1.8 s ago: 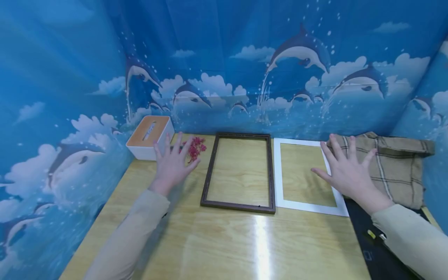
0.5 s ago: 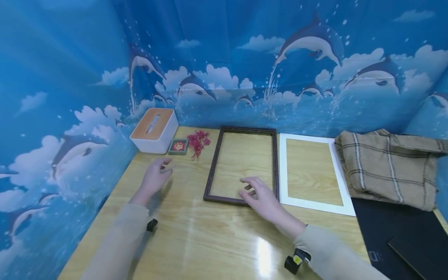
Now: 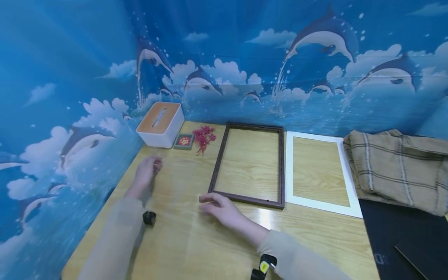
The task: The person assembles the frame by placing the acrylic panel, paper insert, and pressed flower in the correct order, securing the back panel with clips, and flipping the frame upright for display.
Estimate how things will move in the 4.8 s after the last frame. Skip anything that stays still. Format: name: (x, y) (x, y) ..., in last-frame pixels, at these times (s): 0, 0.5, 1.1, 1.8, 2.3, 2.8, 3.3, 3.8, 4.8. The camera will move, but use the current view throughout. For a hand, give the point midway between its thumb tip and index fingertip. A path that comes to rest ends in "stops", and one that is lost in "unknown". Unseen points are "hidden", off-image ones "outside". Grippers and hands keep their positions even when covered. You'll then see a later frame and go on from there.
clear acrylic panel: (171, 184) (171, 184) (171, 184) (171, 184) (171, 184) (171, 184) (155, 185) stops
left hand: (157, 158) (142, 155) (133, 155) (132, 156) (133, 157) (133, 157) (139, 165) (135, 161) (138, 153)
right hand: (200, 203) (185, 200) (184, 200) (184, 202) (187, 202) stops

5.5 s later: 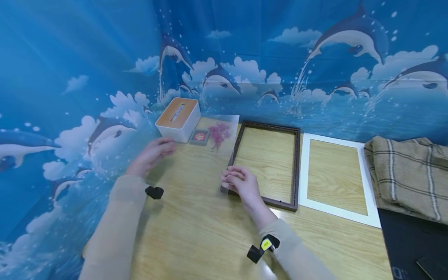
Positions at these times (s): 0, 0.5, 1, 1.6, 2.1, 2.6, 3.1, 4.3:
clear acrylic panel: (197, 160) (227, 151) (255, 152) (264, 157) (264, 159) stops
left hand: (171, 142) (193, 156) (211, 163) (226, 164) (231, 165) stops
right hand: (227, 173) (258, 164) (283, 162) (295, 163) stops

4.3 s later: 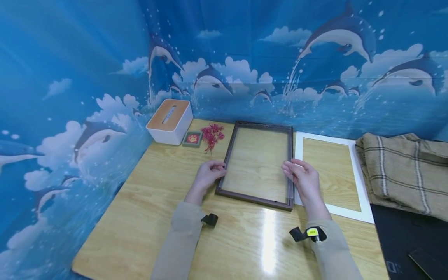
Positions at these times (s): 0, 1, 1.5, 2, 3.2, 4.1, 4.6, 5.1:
right hand: (291, 162) (290, 166) (289, 168) (288, 169) (287, 171) (281, 192) stops

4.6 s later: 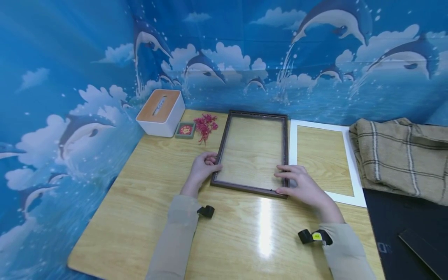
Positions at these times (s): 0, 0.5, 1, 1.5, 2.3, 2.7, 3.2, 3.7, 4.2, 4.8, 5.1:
white paper mat insert: (324, 160) (324, 160) (324, 160) (324, 160) (324, 160) (324, 160) (324, 160) (325, 159) (325, 157) (327, 152) (326, 148)
right hand: (275, 183) (276, 181) (277, 180) (315, 173) (355, 184) (359, 188) (358, 186) (360, 184) (363, 176) (369, 171) (368, 167)

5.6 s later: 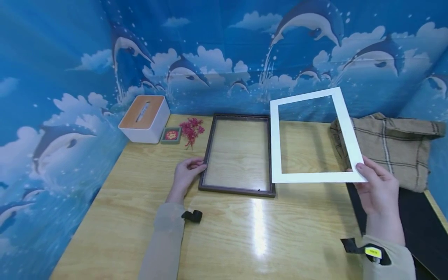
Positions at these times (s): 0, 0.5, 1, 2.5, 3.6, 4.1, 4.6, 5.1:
white paper mat insert: (312, 137) (279, 136) (256, 138) (239, 150) stops
right hand: (358, 161) (318, 162) (286, 163) (268, 172) stops

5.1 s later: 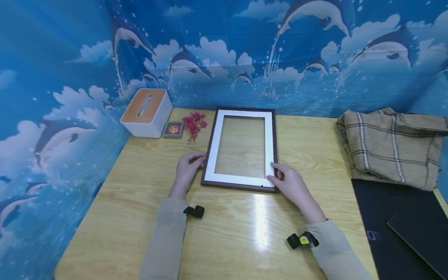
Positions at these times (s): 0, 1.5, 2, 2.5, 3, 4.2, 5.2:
left hand: (204, 155) (197, 148) (190, 141) (192, 144) (192, 144) (193, 143) (197, 147)

